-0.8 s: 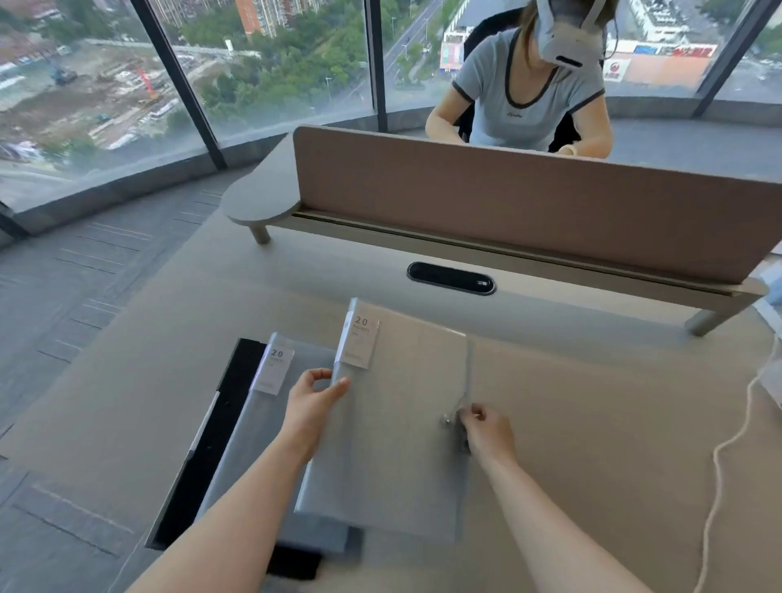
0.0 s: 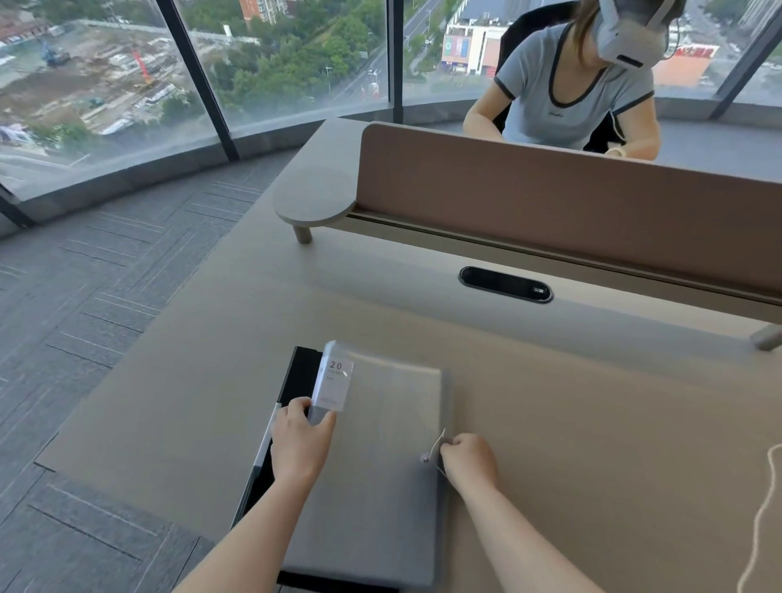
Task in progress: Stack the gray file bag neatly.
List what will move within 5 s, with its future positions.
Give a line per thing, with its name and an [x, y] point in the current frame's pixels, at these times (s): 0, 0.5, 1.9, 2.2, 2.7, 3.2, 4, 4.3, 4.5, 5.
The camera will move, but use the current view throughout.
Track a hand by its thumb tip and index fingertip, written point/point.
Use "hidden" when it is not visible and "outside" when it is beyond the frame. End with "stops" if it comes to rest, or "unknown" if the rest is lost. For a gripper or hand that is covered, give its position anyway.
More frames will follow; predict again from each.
translucent gray file bag: [367, 467] [362, 461] [335, 467] [332, 467] [331, 462] [353, 450] [515, 409] [557, 414] [556, 414] [550, 419]
black folder: [281, 422] [281, 422] [281, 422] [281, 422] [309, 580] [338, 572] [503, 516] [546, 514] [549, 511] [539, 516]
left hand: [332, 412]/[318, 407] [330, 402]/[321, 419] [302, 403]/[290, 406] [300, 402]/[289, 425] [308, 402]/[300, 426] [317, 398]/[310, 423] [492, 348]/[479, 370] [531, 352]/[512, 376] [533, 351]/[512, 375] [531, 354]/[504, 372]
right hand: [447, 455]/[449, 467] [443, 459]/[438, 465] [410, 462]/[413, 465] [401, 460]/[405, 463] [404, 449]/[401, 453] [424, 430]/[425, 435] [590, 402]/[583, 407] [623, 398]/[614, 410] [622, 401]/[613, 407] [615, 415]/[606, 414]

